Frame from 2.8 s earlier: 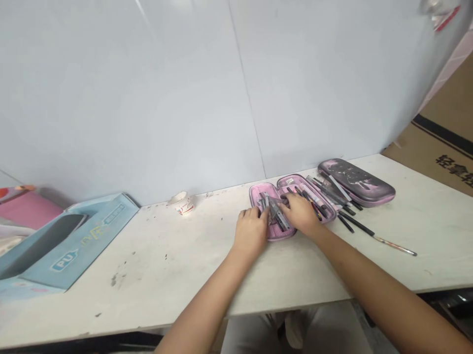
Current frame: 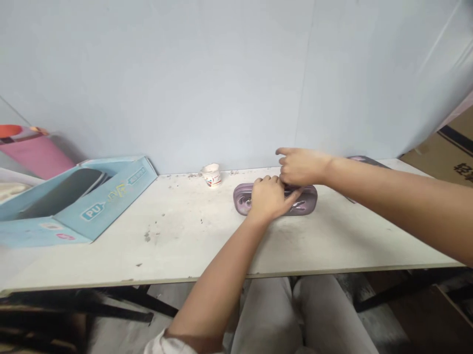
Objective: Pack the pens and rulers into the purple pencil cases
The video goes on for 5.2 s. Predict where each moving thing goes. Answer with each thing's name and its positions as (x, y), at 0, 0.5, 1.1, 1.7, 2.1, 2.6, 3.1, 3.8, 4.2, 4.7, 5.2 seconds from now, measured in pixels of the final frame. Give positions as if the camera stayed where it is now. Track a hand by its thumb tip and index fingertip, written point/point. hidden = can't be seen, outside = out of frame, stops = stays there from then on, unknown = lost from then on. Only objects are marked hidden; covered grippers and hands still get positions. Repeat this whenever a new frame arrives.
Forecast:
purple pencil case: (275, 199) (271, 200) (282, 189) (370, 168) (362, 173) (268, 197) (226, 200) (224, 195) stops
purple pencil case: (367, 161) (367, 161) (367, 161) (367, 161) (367, 161) (367, 161) (367, 161) (381, 168) (376, 168) (350, 171) (316, 179)
bunch of pens and rulers: (355, 190) (355, 190) (355, 190) (355, 190) (355, 190) (355, 190) (355, 190) (349, 183) (340, 182) (317, 176) (288, 179)
thick pink marker: (344, 191) (344, 191) (344, 191) (344, 191) (344, 191) (344, 191) (344, 191) (344, 191) (337, 183) hidden hidden
long black paintbrush: (405, 220) (405, 220) (405, 220) (405, 220) (405, 220) (405, 220) (405, 219) (406, 217) (372, 192) hidden hidden
left hand: (301, 189)/(283, 188) (283, 186)/(282, 185) (243, 167)/(254, 170) (354, 129)/(361, 122) (340, 170)/(339, 160) (266, 196)/(253, 188) (225, 200)/(221, 193) (413, 220)/(404, 207) (392, 199)/(384, 197) (344, 191)/(335, 177) (301, 193)/(297, 184)
right hand: (293, 178)/(302, 186) (293, 181)/(293, 184) (305, 178)/(299, 181) (384, 152)/(370, 158) (386, 164)/(372, 164) (275, 195)/(280, 194) (231, 201)/(241, 199) (415, 179)/(410, 175) (403, 168)/(402, 163) (361, 175)/(358, 168) (320, 186)/(321, 177)

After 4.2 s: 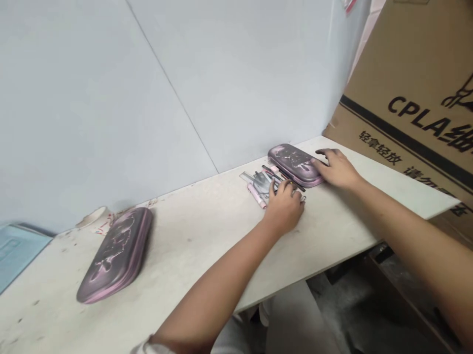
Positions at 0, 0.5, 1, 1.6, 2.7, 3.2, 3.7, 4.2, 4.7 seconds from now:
purple pencil case: (296, 164) (272, 175) (238, 196) (192, 178) (197, 189) (195, 192) (190, 196) (172, 173) (176, 197)
bunch of pens and rulers: (269, 187) (242, 188) (203, 207) (198, 230) stops
thick pink marker: (256, 196) hidden hidden (186, 228) stops
left hand: (305, 203)/(301, 199) (264, 203)/(257, 187) (218, 222)/(217, 209) (179, 210)/(174, 196) (184, 217)/(182, 202) (182, 219)/(186, 203) (170, 218)/(170, 200) (161, 210)/(158, 196) (169, 216)/(178, 211)
right hand: (313, 162)/(315, 154) (274, 182)/(276, 171) (228, 212)/(235, 196) (192, 224)/(185, 199) (222, 198)/(222, 192) (224, 199)/(223, 196) (233, 187)/(233, 187) (221, 200)/(220, 204) (231, 192)/(232, 193)

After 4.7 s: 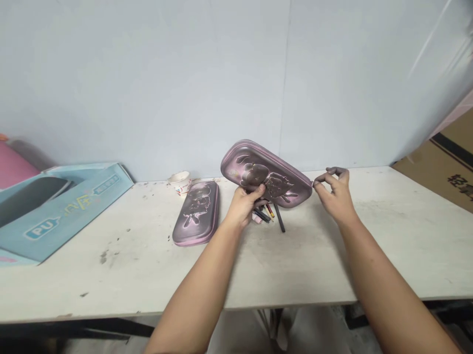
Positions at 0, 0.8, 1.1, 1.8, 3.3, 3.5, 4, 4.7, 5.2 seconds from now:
purple pencil case: (267, 174) (276, 184) (269, 188) (347, 200) (355, 206) stops
bunch of pens and rulers: (267, 211) (267, 211) (267, 211) (267, 211) (248, 199) (246, 200) (245, 206) (249, 202) (249, 202)
thick pink marker: (241, 206) (241, 206) (241, 206) (241, 206) (260, 209) (257, 207) (249, 214) (264, 221) (245, 213)
left hand: (267, 187)/(265, 186) (267, 182)/(265, 187) (276, 188)/(263, 182) (313, 199)/(306, 181) (245, 212)/(247, 206) (248, 206)/(252, 205) (248, 199)/(250, 200) (266, 196)/(271, 213) (236, 196)/(242, 198)
right hand: (316, 184)/(315, 186) (312, 181)/(306, 185) (287, 198)/(292, 195) (392, 197)/(387, 194) (257, 215)/(259, 208) (251, 208)/(255, 203) (260, 211)/(255, 197) (272, 197)/(269, 193) (281, 205)/(281, 202)

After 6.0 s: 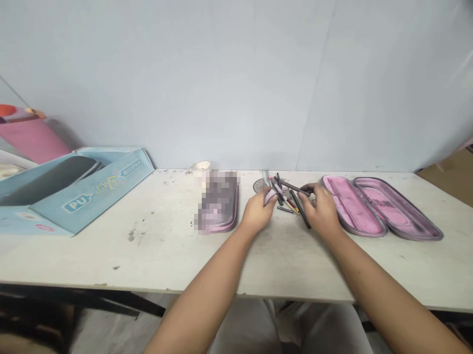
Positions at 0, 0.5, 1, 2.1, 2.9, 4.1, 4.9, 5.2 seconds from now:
thick pink marker: (269, 197) (277, 203) hidden (287, 205) (289, 201) (270, 195) (252, 197) (277, 200)
left hand: (276, 197)/(275, 190) (285, 208)/(287, 199) (274, 194)/(276, 202) (294, 207)/(296, 203) (291, 205)/(293, 205) (281, 183)/(280, 201) (249, 178)/(263, 188) (278, 185)/(281, 203)
right hand: (300, 195)/(299, 191) (299, 195)/(296, 200) (318, 192)/(317, 188) (299, 195)/(297, 190) (295, 195)/(296, 197) (297, 195)/(281, 192) (282, 202)/(275, 208) (288, 197)/(281, 190)

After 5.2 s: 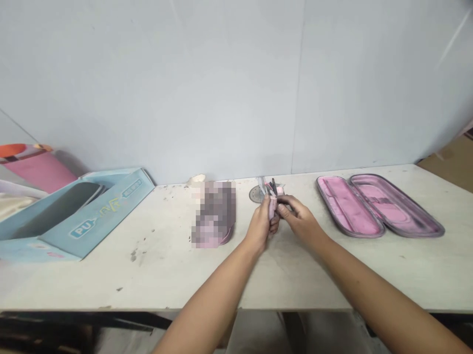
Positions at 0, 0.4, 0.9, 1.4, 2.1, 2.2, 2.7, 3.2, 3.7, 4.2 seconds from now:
thick pink marker: (272, 207) (250, 211) (272, 198) (327, 201) (405, 205) stops
left hand: (269, 195)/(275, 212) (240, 193)/(252, 204) (265, 179)/(278, 191) (401, 232)/(382, 216) (272, 212)/(276, 207) (264, 216)/(269, 212) (267, 215)/(271, 215) (345, 200)/(345, 198) (405, 221)/(399, 212) (307, 209)/(310, 206)
right hand: (279, 207)/(273, 199) (273, 212)/(266, 223) (286, 217)/(280, 207) (417, 202)/(414, 198) (297, 211)/(294, 210) (281, 209)/(280, 207) (277, 203)/(280, 202) (355, 211)/(351, 205) (425, 206)/(431, 208) (333, 202)/(334, 202)

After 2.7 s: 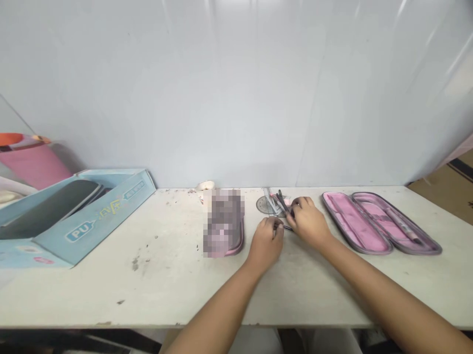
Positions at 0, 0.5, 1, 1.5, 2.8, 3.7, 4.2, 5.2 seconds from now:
slim pink pen: hidden (280, 199) (280, 199) hidden (296, 208) (299, 207) (301, 208) (319, 211)
left hand: (281, 226)/(283, 226) (357, 215)/(356, 213) (409, 239)/(401, 230) (319, 222)/(320, 219) unknown
right hand: (289, 214)/(290, 214) (366, 226)/(361, 221) (424, 225)/(428, 228) (342, 217)/(342, 217) (304, 206)/(301, 195) (317, 209)/(311, 207) (317, 211)/(312, 207) (312, 207)/(313, 196)

